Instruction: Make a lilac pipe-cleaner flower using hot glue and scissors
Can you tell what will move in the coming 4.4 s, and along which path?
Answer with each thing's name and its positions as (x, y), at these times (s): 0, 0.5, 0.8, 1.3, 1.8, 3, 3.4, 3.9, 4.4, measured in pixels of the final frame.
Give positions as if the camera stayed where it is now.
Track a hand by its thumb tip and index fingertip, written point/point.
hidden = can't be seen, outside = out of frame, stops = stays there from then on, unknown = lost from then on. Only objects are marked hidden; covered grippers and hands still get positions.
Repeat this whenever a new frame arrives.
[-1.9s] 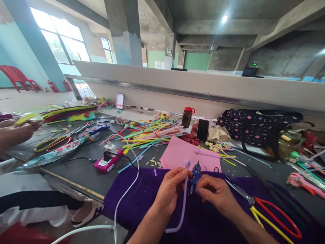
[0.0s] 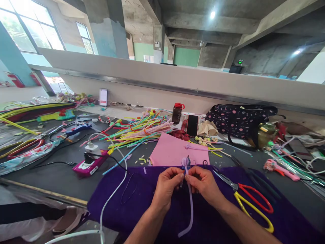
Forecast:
lilac pipe-cleaner flower: (189, 188) (189, 193) (184, 193) (178, 190) (167, 193) (161, 183) stops
left hand: (184, 174)/(183, 177) (186, 174)/(185, 177) (181, 171)/(181, 175) (177, 170)/(178, 174) (169, 181)/(168, 183) (157, 191)/(162, 190) stops
right hand: (186, 177)/(188, 180) (185, 178)/(186, 183) (182, 182)/(184, 188) (190, 174)/(193, 183) (189, 172)/(186, 171) (138, 159)/(134, 159) (132, 159)/(124, 155) (136, 161)/(126, 157) (142, 155)/(137, 155)

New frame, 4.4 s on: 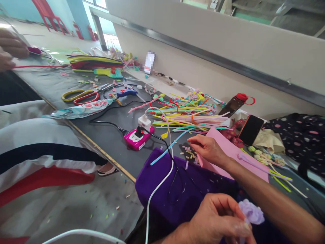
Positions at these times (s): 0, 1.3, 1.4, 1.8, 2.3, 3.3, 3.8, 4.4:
lilac pipe-cleaner flower: (249, 216) (245, 216) (245, 216) (241, 227) (291, 237) (295, 229) (287, 226) (286, 227)
left hand: (252, 232)/(245, 224) (251, 226)/(243, 219) (251, 225)/(243, 218) (246, 210)/(238, 209) (295, 205)/(290, 216) (300, 205)/(287, 202) (295, 200)/(279, 202) (300, 204)/(283, 206)
right hand: (193, 146)/(187, 143) (198, 149)/(196, 148) (199, 150)/(199, 150) (229, 166)/(228, 165) (304, 214)/(299, 212) (307, 203)/(297, 202) (304, 205)/(294, 206) (311, 209)/(295, 208)

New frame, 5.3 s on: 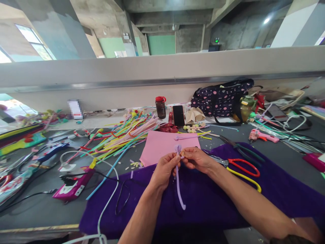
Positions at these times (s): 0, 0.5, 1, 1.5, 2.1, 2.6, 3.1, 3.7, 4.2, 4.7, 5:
lilac pipe-cleaner flower: (177, 174) (176, 174) (168, 171) (167, 171) (168, 173) stops
blue hot glue gun: (179, 158) (179, 158) (181, 162) (189, 156) (201, 157) (196, 156) (195, 155) (196, 155) (194, 156) stops
left hand: (180, 156)/(180, 163) (178, 155)/(179, 162) (169, 151)/(170, 157) (167, 153)/(167, 158) stops
right hand: (182, 154)/(183, 159) (182, 154)/(183, 158) (188, 159)/(189, 157) (191, 162)/(190, 159) (198, 175)/(193, 172) (195, 171)/(187, 172) (194, 170)/(188, 170) (196, 170)/(195, 179) (193, 171)/(190, 173) stops

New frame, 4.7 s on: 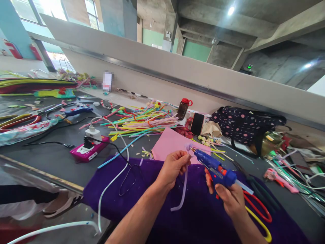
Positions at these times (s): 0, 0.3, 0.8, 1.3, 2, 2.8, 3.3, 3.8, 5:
lilac pipe-cleaner flower: (186, 176) (185, 176) (185, 175) (185, 174) (184, 176) (184, 175) (184, 175) (182, 175) (188, 189)
blue hot glue gun: (215, 169) (212, 170) (211, 170) (213, 171) (213, 171) (212, 171) (212, 171) (219, 169) (196, 168)
left hand: (191, 154)/(189, 162) (190, 153)/(188, 161) (189, 152)/(188, 161) (189, 152)/(188, 160) (189, 153)/(187, 161) (190, 154)/(188, 162) (190, 153)/(188, 161) (186, 151)/(185, 159) (203, 170)/(199, 178)
right hand: (214, 185)/(207, 185) (212, 185)/(206, 186) (211, 186)/(207, 189) (214, 186)/(207, 186) (213, 187)/(207, 186) (212, 185)/(207, 187) (212, 186)/(207, 188) (212, 178)/(212, 168) (208, 178)/(206, 176)

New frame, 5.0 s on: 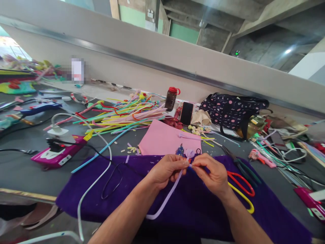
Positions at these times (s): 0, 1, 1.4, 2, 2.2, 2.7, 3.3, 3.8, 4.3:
lilac pipe-cleaner flower: (176, 183) (174, 180) (173, 182) (173, 182) (173, 181) (174, 178) (181, 175) stops
left hand: (190, 162)/(187, 170) (189, 168)/(189, 174) (189, 168)/(190, 174) (189, 169)/(190, 175) (189, 169)/(190, 174) (190, 162)/(188, 169) stops
right hand: (195, 168)/(193, 168) (200, 163)/(196, 163) (199, 164)/(195, 164) (199, 163)/(194, 164) (199, 162)/(194, 164) (209, 157)/(203, 150) (196, 161)/(196, 163) stops

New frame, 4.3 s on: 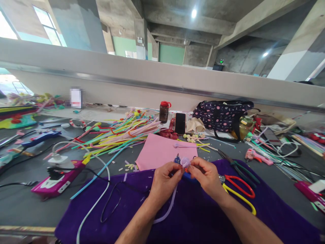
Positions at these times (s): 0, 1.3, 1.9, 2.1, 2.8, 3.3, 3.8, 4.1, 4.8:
lilac pipe-cleaner flower: (176, 186) (180, 187) (179, 189) (179, 189) (179, 188) (181, 189) (181, 189) (182, 190) (185, 187)
left hand: (182, 171)/(183, 174) (180, 168)/(184, 171) (179, 167)/(179, 169) (179, 168)/(179, 169) (179, 166)/(179, 170) (182, 168)/(182, 172) (183, 169)/(182, 174) (184, 169)/(183, 174) (180, 169)/(183, 169)
right hand: (190, 167)/(190, 172) (179, 174)/(178, 182) (178, 175)/(177, 183) (177, 176)/(178, 184) (181, 174)/(181, 178) (187, 166)/(185, 168) (188, 166)/(186, 170) (187, 166)/(186, 171) (180, 177)/(180, 184)

